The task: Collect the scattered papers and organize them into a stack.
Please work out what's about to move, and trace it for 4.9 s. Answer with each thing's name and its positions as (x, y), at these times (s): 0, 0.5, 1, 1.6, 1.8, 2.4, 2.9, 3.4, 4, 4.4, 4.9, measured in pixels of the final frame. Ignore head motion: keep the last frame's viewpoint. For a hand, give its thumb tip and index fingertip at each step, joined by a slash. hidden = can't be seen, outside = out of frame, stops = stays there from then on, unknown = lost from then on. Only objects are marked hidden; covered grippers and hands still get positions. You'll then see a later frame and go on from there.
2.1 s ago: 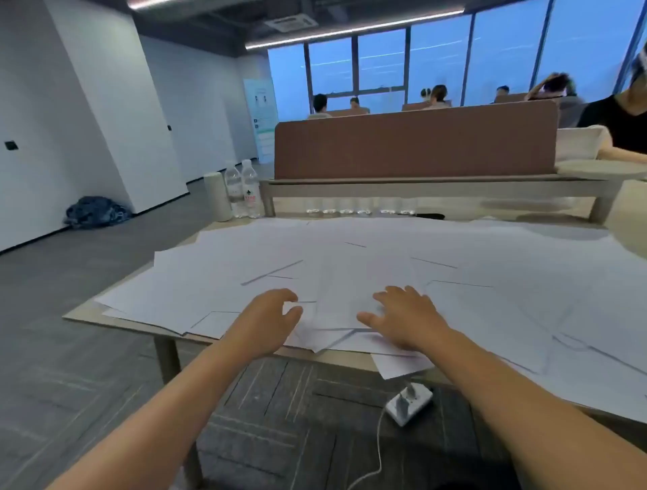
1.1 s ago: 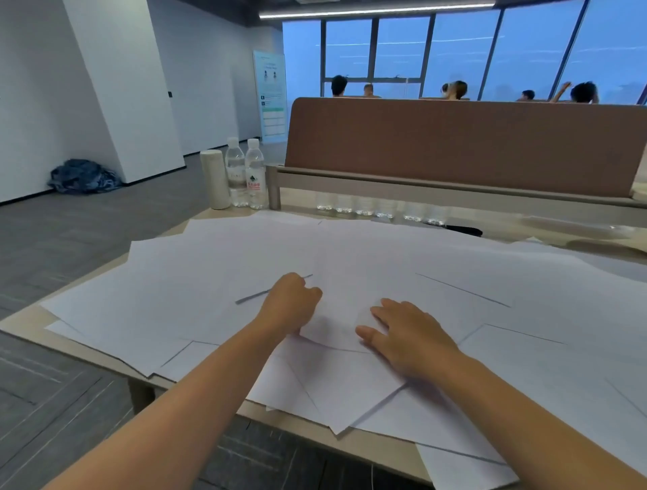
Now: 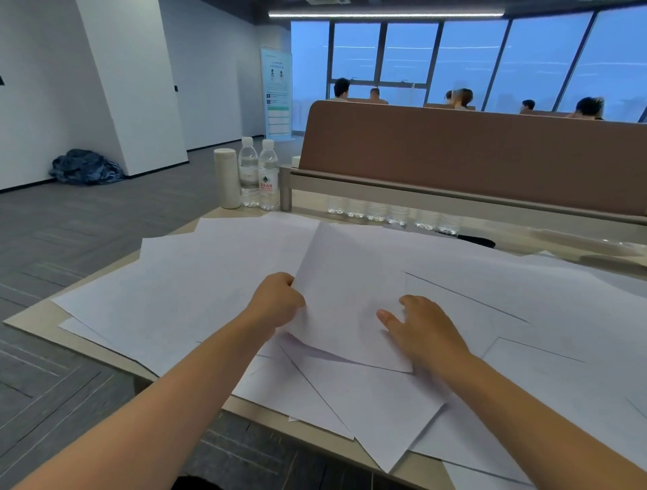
stack of white papers: (352, 301) (337, 318) (345, 332) (342, 314) (343, 307) (349, 313) (352, 320) (341, 315) (335, 311) (323, 307) (315, 305)
left hand: (297, 301)/(303, 294) (276, 305)/(277, 306) (282, 315)/(288, 313) (278, 314)/(289, 307) (279, 311)/(297, 299) (281, 317)/(297, 310) (285, 290)/(277, 285) (268, 280)/(280, 277) (255, 289)/(257, 284) (251, 286)/(264, 287) (216, 288)/(225, 290)
right hand: (380, 309)/(401, 306) (372, 310)/(398, 313) (382, 321)/(410, 310) (398, 309)/(422, 307) (392, 307)/(416, 304) (398, 320)/(402, 329) (416, 322)/(421, 321) (400, 314)/(400, 311) (393, 310)/(385, 312) (374, 308)/(367, 309) (366, 303)/(356, 302)

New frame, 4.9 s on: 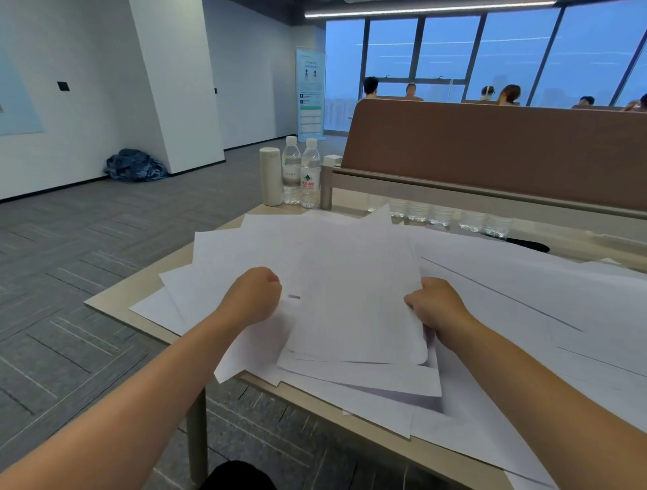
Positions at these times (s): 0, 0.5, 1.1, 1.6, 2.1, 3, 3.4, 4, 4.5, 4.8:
stack of white papers: (356, 303) (311, 297) (271, 300) (272, 301) (268, 299) (288, 314) (295, 322) (300, 328) (292, 294) (295, 244)
left hand: (269, 281)/(276, 283) (236, 282)/(238, 280) (202, 281)/(200, 279) (210, 287)/(220, 289) (209, 292)/(221, 280) (233, 310)/(242, 294) (236, 305)/(239, 302) (240, 268)/(236, 286) (235, 272)/(242, 241) (236, 228)/(237, 196)
right hand: (415, 303)/(404, 301) (369, 296)/(357, 292) (325, 287)/(316, 289) (323, 287)/(321, 287) (315, 284)/(313, 292) (338, 294)/(329, 302) (349, 302)/(345, 306) (354, 307)/(348, 309) (351, 284)/(359, 298) (355, 251)/(378, 249)

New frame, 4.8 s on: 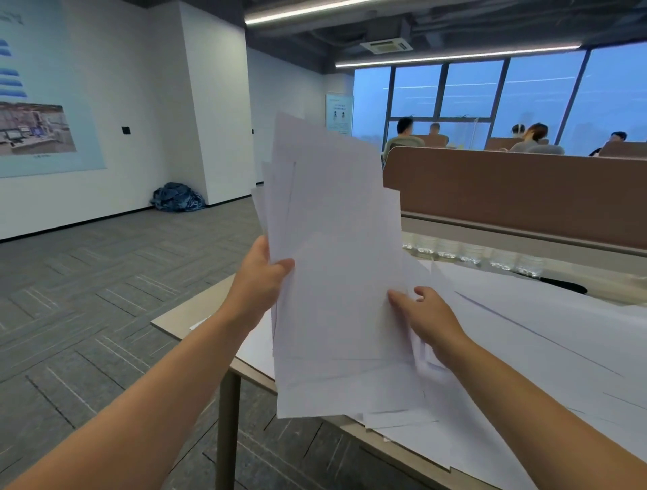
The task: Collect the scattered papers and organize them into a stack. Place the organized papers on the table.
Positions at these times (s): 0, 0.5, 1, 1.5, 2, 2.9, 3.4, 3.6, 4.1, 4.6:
stack of white papers: (339, 278) (341, 273) (338, 208) (351, 214) (370, 214) (369, 235) (364, 254) (361, 269) (369, 267) (372, 272)
left hand: (290, 263)/(291, 236) (297, 255)/(303, 238) (290, 205)/(295, 186) (299, 214)/(303, 195) (315, 219)/(318, 203) (311, 231)/(318, 227) (321, 236)/(313, 226) (318, 238)/(314, 236) (339, 249)/(337, 244) (343, 289)/(343, 274)
right hand: (392, 287)/(413, 285) (396, 300)/(394, 303) (378, 242)/(386, 234) (402, 230)/(404, 226) (417, 232)/(416, 219) (404, 240)/(407, 228) (402, 244)/(405, 233) (405, 242)/(407, 228) (401, 257)/(395, 255) (394, 294)/(393, 291)

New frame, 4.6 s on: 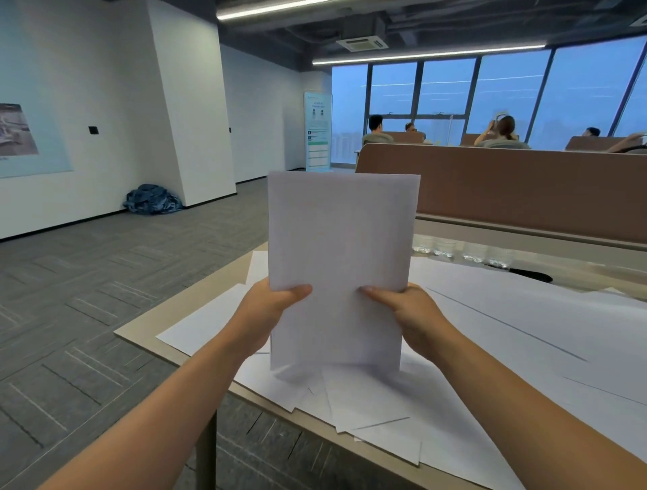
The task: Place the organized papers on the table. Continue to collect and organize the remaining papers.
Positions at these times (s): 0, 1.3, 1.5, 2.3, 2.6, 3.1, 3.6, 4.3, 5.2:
stack of white papers: (341, 271) (261, 332) (274, 320) (377, 352) (378, 351) (346, 328) (278, 310) (283, 319) (296, 324)
left hand: (311, 289)/(311, 274) (211, 335)/(223, 335) (230, 321)/(240, 324) (313, 319)/(308, 319) (333, 326)/(335, 335) (298, 332)/(304, 309) (235, 318)/(247, 303) (236, 320)/(249, 304) (245, 324)/(256, 320)
right hand: (363, 291)/(362, 288) (299, 321)/(297, 324) (316, 312)/(313, 310) (427, 340)/(418, 341) (429, 342)/(418, 342) (389, 323)/(386, 322) (312, 305)/(317, 302) (321, 306)/(336, 321) (344, 305)/(367, 332)

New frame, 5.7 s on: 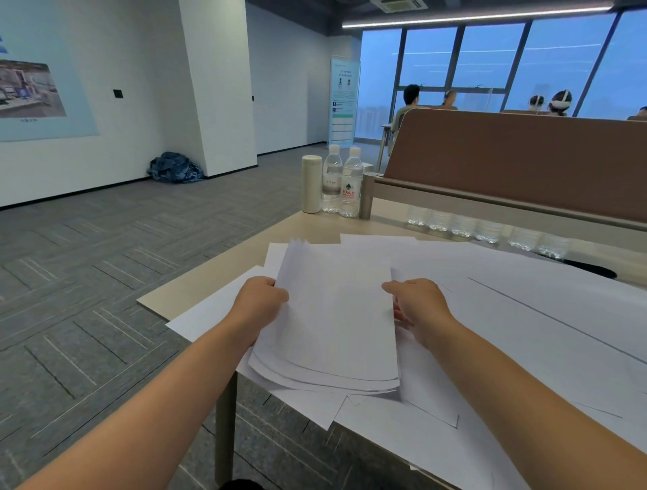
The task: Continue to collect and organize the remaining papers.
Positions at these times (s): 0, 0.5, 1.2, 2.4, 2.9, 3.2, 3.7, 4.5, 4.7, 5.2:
stack of white papers: (334, 318) (339, 326) (325, 321) (283, 368) (288, 362) (281, 357) (285, 284) (372, 206) (391, 221) (381, 230)
left hand: (283, 300)/(286, 296) (288, 297)/(288, 303) (281, 294)/(279, 297) (210, 344)/(222, 344) (214, 329)/(190, 300) (221, 335)/(229, 313) (220, 258)/(229, 232) (306, 190)/(310, 173) (323, 216)/(327, 195) (307, 202)/(313, 180)
right hand: (382, 288)/(399, 297) (387, 309)/(381, 304) (365, 289)/(358, 292) (335, 318)/(334, 321) (335, 310)/(332, 312) (330, 313)/(324, 312) (344, 268)/(339, 263) (436, 213)/(436, 194) (453, 226)/(453, 207) (444, 218)/(458, 179)

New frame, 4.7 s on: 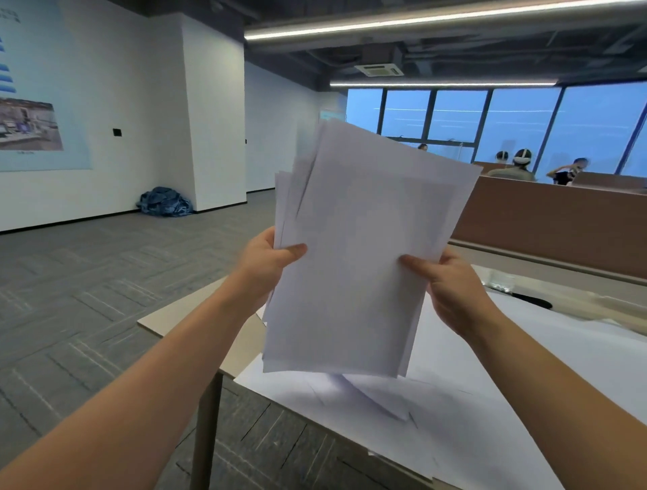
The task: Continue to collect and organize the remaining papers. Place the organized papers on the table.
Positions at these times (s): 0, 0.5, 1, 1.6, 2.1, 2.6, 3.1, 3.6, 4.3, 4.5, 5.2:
stack of white papers: (356, 255) (348, 262) (329, 202) (352, 242) (354, 263) (353, 283) (358, 279) (359, 281) (400, 305) (398, 313) (388, 314)
left hand: (304, 250)/(308, 235) (293, 240)/(298, 224) (258, 190)/(262, 174) (296, 224)/(298, 215) (308, 242)/(310, 238) (314, 262)/(314, 253) (324, 264)/(324, 263) (327, 285)/(328, 284) (324, 307)/(332, 304) (325, 305)/(331, 303) (331, 298)/(335, 301)
right hand: (401, 259)/(403, 246) (394, 254)/(405, 225) (377, 209)/(372, 198) (396, 235)/(391, 230) (398, 248)/(397, 240) (395, 267)/(390, 260) (386, 281)/(383, 280) (385, 300)/(381, 297) (435, 324)/(431, 316) (437, 328)/(432, 322) (429, 320)/(423, 317)

